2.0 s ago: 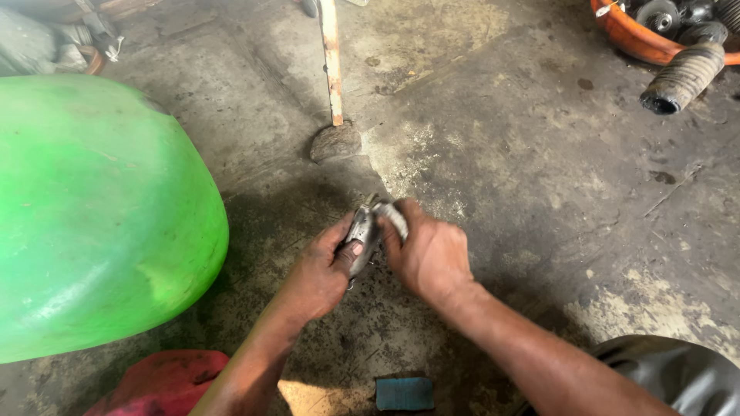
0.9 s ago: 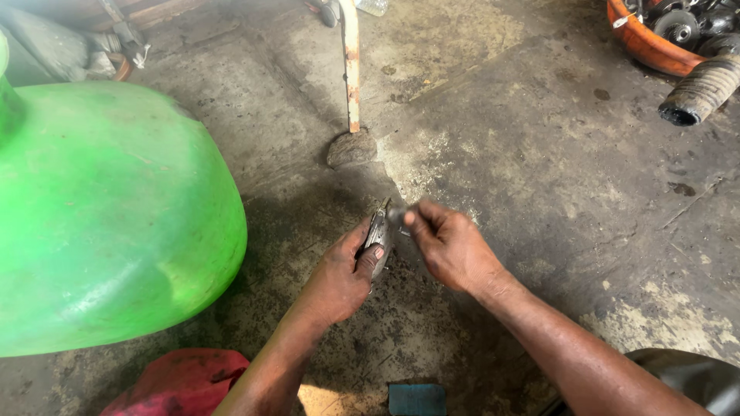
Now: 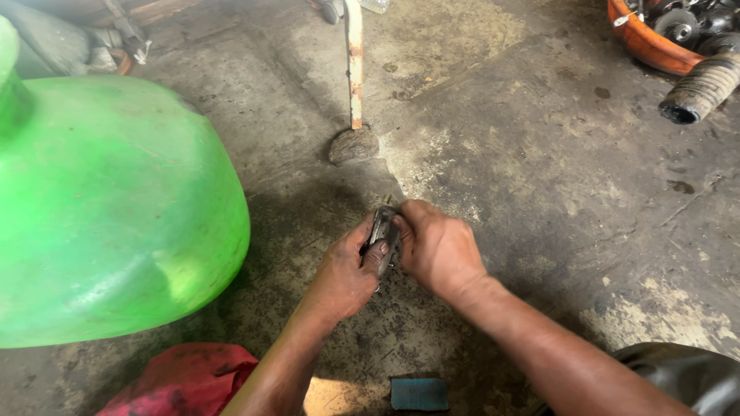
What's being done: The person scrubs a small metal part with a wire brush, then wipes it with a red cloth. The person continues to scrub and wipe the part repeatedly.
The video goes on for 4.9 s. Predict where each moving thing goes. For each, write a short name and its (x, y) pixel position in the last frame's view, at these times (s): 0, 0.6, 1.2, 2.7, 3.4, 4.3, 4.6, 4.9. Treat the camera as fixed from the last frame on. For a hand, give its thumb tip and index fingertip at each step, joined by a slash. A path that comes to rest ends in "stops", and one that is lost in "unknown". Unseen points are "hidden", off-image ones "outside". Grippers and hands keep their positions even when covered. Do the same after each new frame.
round grey metal part: (383, 240) (382, 242) (378, 240) (383, 235) (354, 250) (357, 251) (372, 243) (373, 238)
folded grey abrasive strip: (391, 216) (390, 215) hidden (403, 200) (423, 217) (420, 199) (413, 203) (406, 207)
left hand: (384, 246)/(380, 211) (382, 247)/(381, 216) (381, 250)/(383, 216) (390, 260)/(379, 204) (357, 233)/(359, 219) (360, 231)/(360, 230) (374, 236)/(373, 230) (376, 248)/(364, 217)
right hand: (397, 220)/(401, 217) (401, 224)/(401, 224) (398, 223)/(394, 217) (411, 204)/(411, 202) (430, 229)/(421, 218) (423, 201)/(420, 197) (415, 200)/(416, 186) (402, 216)/(411, 169)

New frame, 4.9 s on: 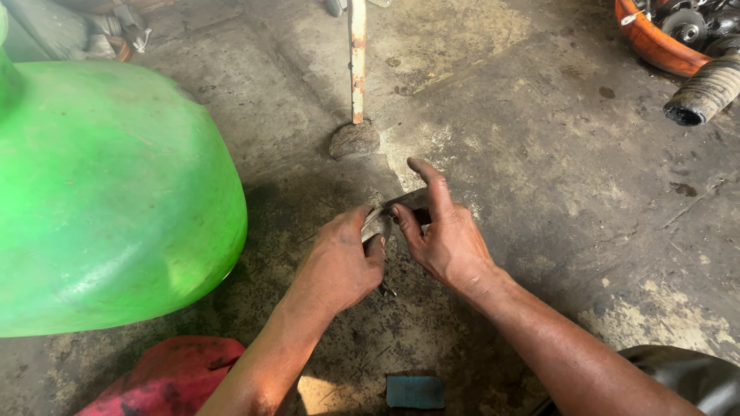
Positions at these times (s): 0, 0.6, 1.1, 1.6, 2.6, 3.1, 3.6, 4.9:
round grey metal part: (375, 232) (381, 231) (386, 231) (385, 231) (384, 232) (384, 235) (393, 236) (390, 237)
folded grey abrasive strip: (409, 201) (417, 191) (414, 191) (421, 192) (426, 194) (427, 203) (415, 207) (453, 174)
left hand: (377, 243)/(367, 210) (389, 245)/(367, 215) (391, 247)/(373, 216) (393, 242)/(375, 209) (389, 252)/(376, 218) (391, 252)/(380, 219) (392, 253)/(391, 222) (391, 254)/(383, 227)
right hand: (404, 210)/(415, 163) (411, 203)/(425, 164) (411, 205)/(419, 164) (417, 200)/(430, 159) (413, 204)/(429, 177) (411, 208)/(424, 192) (412, 209)/(422, 197) (438, 177)/(454, 154)

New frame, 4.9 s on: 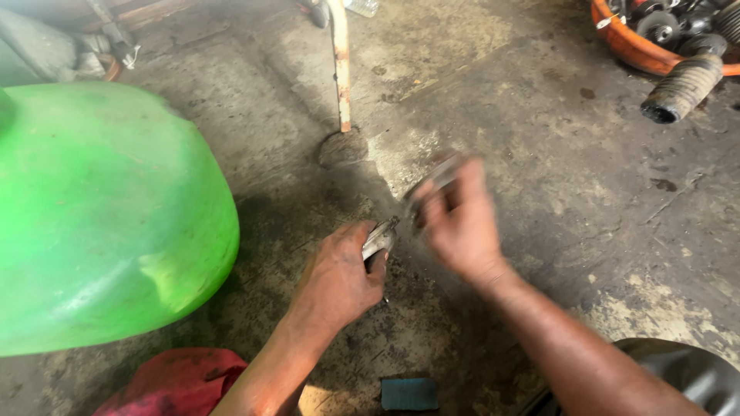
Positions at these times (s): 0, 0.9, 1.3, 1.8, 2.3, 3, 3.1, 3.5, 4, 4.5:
round grey metal part: (377, 244) (369, 249) (375, 247) (369, 243) (389, 244) (405, 250) (403, 247) (369, 238) (372, 241) (380, 241)
folded grey abrasive strip: (435, 180) (411, 200) (443, 182) (407, 229) (422, 213) (443, 192) (463, 182) (418, 202) (411, 201) (420, 205)
left hand: (378, 260)/(369, 235) (377, 261)/(371, 229) (382, 259)/(373, 233) (374, 258)/(361, 238) (389, 262)/(379, 229) (404, 268)/(398, 241) (400, 264)/(398, 236) (374, 251)/(368, 236) (380, 250)/(364, 222) (386, 258)/(369, 227)
right hand: (420, 183)/(436, 161) (414, 204)/(422, 181) (431, 191)/(440, 180) (396, 232)/(400, 224) (414, 213)/(416, 207) (436, 193)/(437, 195) (453, 187)/(458, 191) (410, 200)/(417, 201) (402, 203)/(411, 203) (414, 200)/(414, 204)

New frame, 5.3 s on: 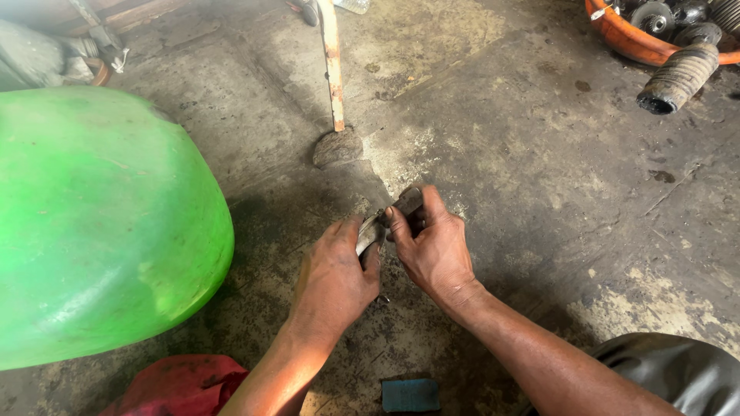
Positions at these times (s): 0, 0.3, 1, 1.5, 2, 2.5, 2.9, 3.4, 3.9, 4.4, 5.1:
folded grey abrasive strip: (406, 205) (419, 210) (407, 207) (411, 206) (414, 212) (400, 210) (410, 205) (391, 219) (395, 210) (403, 197) (387, 219)
left hand: (374, 256)/(359, 227) (380, 260)/(364, 229) (373, 258)/(358, 229) (372, 257)/(358, 226) (374, 263)/(366, 233) (374, 257)/(359, 226) (378, 261)/(363, 228) (375, 268)/(369, 237) (369, 276)/(364, 210) (371, 272)/(370, 213) (369, 272)/(362, 211)
right hand: (393, 214)/(405, 211) (402, 213)/(410, 209) (396, 217)/(403, 219) (393, 216)/(401, 217) (394, 213)/(404, 211) (387, 215)/(394, 214) (387, 221)/(397, 216) (379, 229)/(389, 223) (376, 220)/(385, 204) (386, 224)/(397, 216) (374, 230)/(386, 219)

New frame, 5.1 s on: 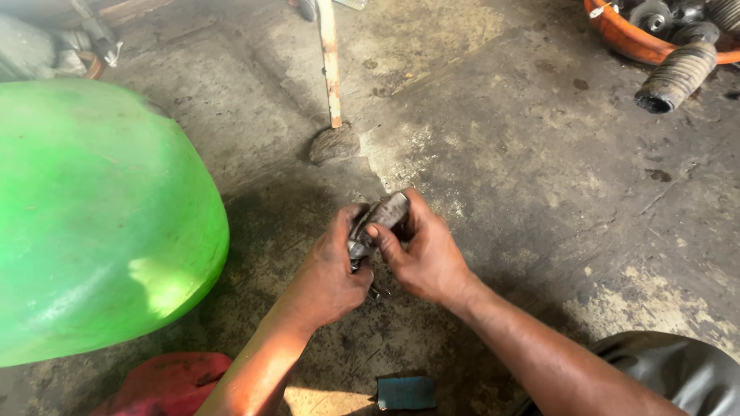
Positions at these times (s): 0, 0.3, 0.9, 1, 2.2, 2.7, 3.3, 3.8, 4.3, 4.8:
round grey metal part: (361, 240) (362, 241) (374, 242) (375, 241) (344, 245) (331, 242) (345, 267) (346, 270) (352, 271) (354, 265)
folded grey abrasive strip: (387, 213) (388, 211) (406, 209) (401, 209) (394, 224) (406, 204) (382, 228) (385, 230) (382, 237) (388, 231)
left hand: (369, 266)/(362, 204) (371, 268)/(362, 205) (383, 270)/(372, 231) (384, 267)/(373, 234) (330, 264)/(326, 226) (342, 236)/(317, 205) (338, 212)/(336, 229) (325, 213)/(331, 240) (338, 214)/(330, 252) (342, 213)/(338, 246)
right hand: (375, 223)/(387, 212) (374, 219)/(387, 203) (409, 207)/(402, 202) (402, 215)/(395, 209) (381, 248)/(392, 223) (395, 219)/(389, 208) (373, 237)/(374, 237) (374, 236)/(378, 232) (379, 235)/(382, 239) (379, 233)/(384, 240)

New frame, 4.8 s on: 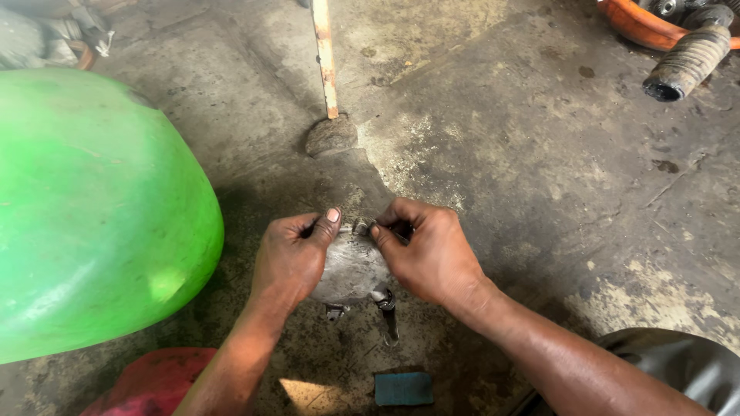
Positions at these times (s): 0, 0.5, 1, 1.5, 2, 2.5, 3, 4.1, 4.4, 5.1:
round grey metal part: (349, 265) (353, 253) (355, 254) (352, 248) (352, 247) (346, 250) (348, 251) (365, 236) (357, 233) (363, 231)
folded grey abrasive strip: (384, 229) (392, 219) (390, 222) (390, 213) (388, 219) (374, 226) (376, 229) (402, 197) (400, 194) (389, 201)
left hand: (336, 211)/(332, 245) (327, 201)/(334, 229) (335, 208)/(334, 246) (316, 224)/(331, 238) (323, 220)/(331, 250) (317, 222)/(330, 242) (318, 223)/(330, 241) (353, 242)/(338, 224) (352, 242)/(338, 231) (357, 250)/(337, 217)
right hand: (374, 231)/(379, 238) (388, 214)/(391, 216) (379, 222)/(384, 226) (384, 217)/(387, 217) (376, 229)/(375, 218) (370, 234)/(366, 219) (373, 241)/(370, 228) (420, 194)/(424, 193) (420, 182)/(422, 184) (392, 213)/(391, 219)

